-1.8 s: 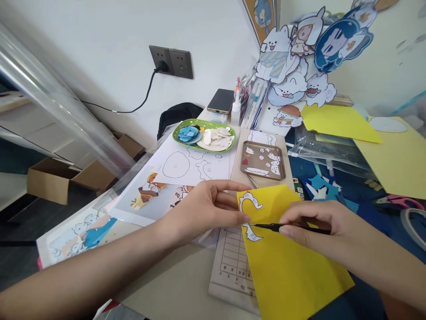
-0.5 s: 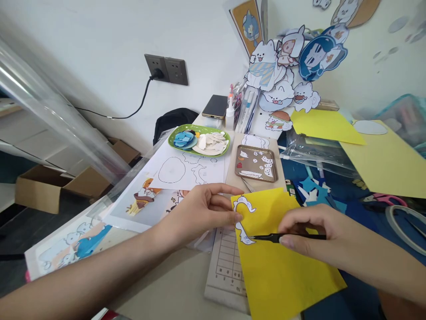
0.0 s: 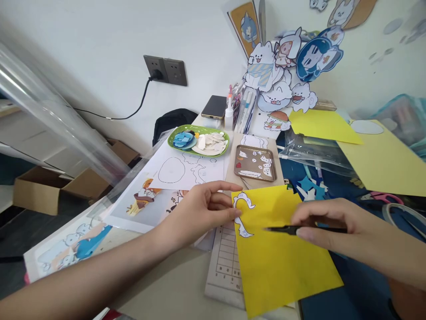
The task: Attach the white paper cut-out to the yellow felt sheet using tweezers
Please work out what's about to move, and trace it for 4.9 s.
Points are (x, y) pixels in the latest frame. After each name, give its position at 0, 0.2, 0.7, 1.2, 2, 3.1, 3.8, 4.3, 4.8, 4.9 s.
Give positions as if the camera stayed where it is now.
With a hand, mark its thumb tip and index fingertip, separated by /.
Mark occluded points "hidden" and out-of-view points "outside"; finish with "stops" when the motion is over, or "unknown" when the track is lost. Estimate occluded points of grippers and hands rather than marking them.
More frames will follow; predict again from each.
curved white paper cut-out: (236, 206) (236, 204) (238, 201) (237, 202) (237, 208) (239, 209) (241, 211) (243, 214) stops
black tweezers: (306, 230) (292, 208) (287, 205) (289, 209) (290, 213) (293, 217) (297, 205) (277, 209) (274, 211) (273, 211)
left hand: (245, 211)/(244, 192) (245, 209)/(241, 181) (243, 210)/(241, 191) (245, 207)/(240, 193) (245, 223)/(244, 201) (245, 203)/(248, 209) (247, 219)/(247, 210) (244, 221)/(248, 214) stops
right hand: (289, 228)/(287, 230) (283, 206)/(278, 209) (277, 205)/(274, 208) (279, 207)/(278, 216) (285, 217)/(283, 218) (284, 217)/(281, 216) (287, 208)/(279, 203) (283, 210)/(272, 209) (282, 212)/(272, 212) (284, 212)/(274, 212)

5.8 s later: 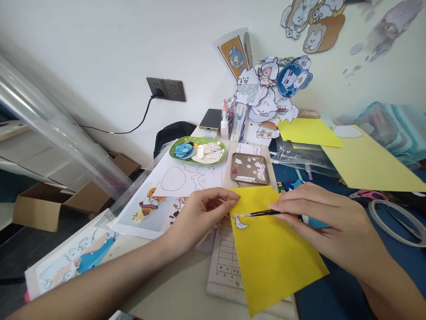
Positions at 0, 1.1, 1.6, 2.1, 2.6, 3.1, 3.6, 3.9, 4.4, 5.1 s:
yellow felt sheet: (275, 251) (277, 266) (276, 266) (276, 266) (277, 266) (279, 266) (280, 266) (281, 266) (282, 267) (282, 270)
curved white paper cut-out: (236, 214) (241, 213) (244, 214) (244, 213) (245, 213) (246, 213) (247, 213) (247, 214) (248, 214) (246, 217)
black tweezers: (276, 212) (283, 213) (285, 216) (284, 217) (285, 216) (286, 216) stops
left hand: (236, 202)/(240, 202) (244, 211)/(245, 200) (247, 218)/(248, 210) (249, 234)/(249, 217) (246, 232)/(245, 201) (247, 228)/(249, 200) (248, 235)/(251, 202) (249, 234)/(252, 202) (249, 237)/(252, 203) (246, 217)/(250, 204)
right hand: (282, 213)/(275, 213) (274, 212)/(273, 220) (277, 216)/(282, 226) (278, 218)/(283, 227) (277, 218)/(281, 226) (278, 218)/(287, 228) stops

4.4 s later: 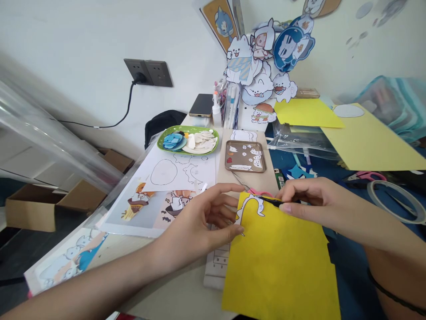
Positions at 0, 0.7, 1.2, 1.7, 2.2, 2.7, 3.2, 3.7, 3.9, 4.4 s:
yellow felt sheet: (280, 259) (281, 262) (285, 263) (287, 267) (285, 268) (287, 268) (288, 268) (290, 268) (290, 268) (290, 272)
curved white paper cut-out: (244, 204) (242, 208) (245, 208) (244, 210) (244, 212) stops
black tweezers: (287, 204) (287, 206) (288, 207) (287, 210) (286, 211) (286, 210) (288, 209) (288, 210) (287, 210) (287, 213)
left hand: (245, 230)/(247, 193) (241, 209)/(246, 195) (244, 216)/(250, 198) (243, 214)/(249, 201) (244, 213)/(251, 206) (246, 214)/(252, 208) (246, 223)/(257, 211) (248, 225)/(256, 209) (247, 225)/(255, 205) (246, 218)/(253, 211)
right hand: (281, 208)/(286, 215) (278, 209)/(287, 216) (278, 208)/(287, 216) (279, 210)/(286, 218) (278, 211)/(286, 219) (279, 212)/(288, 220) (280, 210)/(287, 219) (279, 209)/(287, 218) (280, 210)/(289, 220) (280, 215)/(291, 224)

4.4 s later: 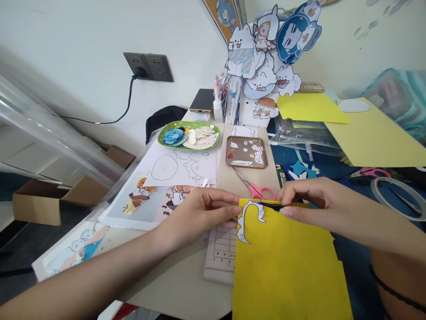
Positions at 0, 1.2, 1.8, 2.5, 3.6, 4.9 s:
yellow felt sheet: (289, 266) (290, 267) (292, 268) (290, 267) (291, 266) (291, 257)
left hand: (245, 212)/(253, 206) (245, 223)/(252, 209) (248, 227)/(253, 211) (247, 214)/(252, 210) (250, 222)/(250, 214) (254, 238)/(251, 217)

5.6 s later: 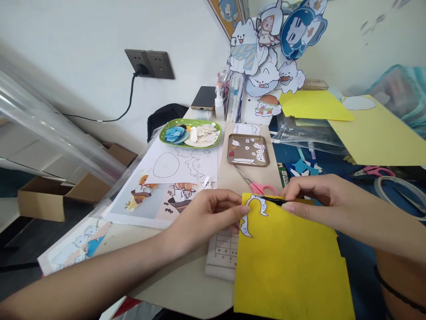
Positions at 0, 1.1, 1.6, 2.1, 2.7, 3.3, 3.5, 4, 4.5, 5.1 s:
yellow felt sheet: (292, 258) (286, 261) (273, 246) (273, 248) (275, 251) (277, 254) (277, 253) (272, 255) stops
curved white paper cut-out: (248, 204) (242, 208) (231, 195) (234, 198) (236, 199) (238, 202) stops
black tweezers: (290, 204) (298, 192) (285, 219) (277, 224) (276, 227) (278, 227) (278, 227) (279, 227) (274, 221) (271, 220)
left hand: (253, 211)/(252, 213) (251, 207)/(245, 217) (240, 192)/(238, 202) (241, 195)/(240, 204) (241, 196)/(242, 205) (243, 196)/(244, 207) (243, 196)/(244, 208) (242, 196)/(239, 208) (242, 197)/(242, 210) (243, 197)/(246, 207)
right hand: (281, 204)/(289, 213) (291, 194)/(294, 197) (275, 219)/(283, 227) (264, 220)/(283, 235) (262, 223)/(283, 235) (263, 227)/(284, 237) (263, 228)/(285, 238) (265, 232)/(283, 239) (262, 219)/(278, 232) (259, 218)/(276, 232)

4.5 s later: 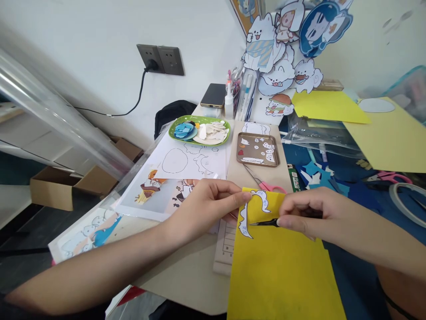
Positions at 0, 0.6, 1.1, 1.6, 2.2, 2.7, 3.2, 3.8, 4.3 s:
black tweezers: (285, 221) (283, 221) (283, 221) (282, 222) (282, 221) (283, 217) (288, 215) (302, 193) (299, 196)
left hand: (254, 195)/(253, 208) (255, 196)/(256, 206) (254, 198)/(257, 206) (255, 198)/(257, 207) (255, 198)/(257, 206) (254, 228)/(258, 195) (253, 223)/(257, 194) (251, 217)/(259, 201) (253, 219)/(262, 201)
right hand: (273, 219)/(288, 233) (270, 218)/(286, 233) (270, 220)/(287, 234) (270, 221)/(286, 234) (269, 219)/(285, 232) (271, 215)/(284, 229) (278, 215)/(286, 225) (291, 198)/(292, 202) (285, 196)/(286, 204)

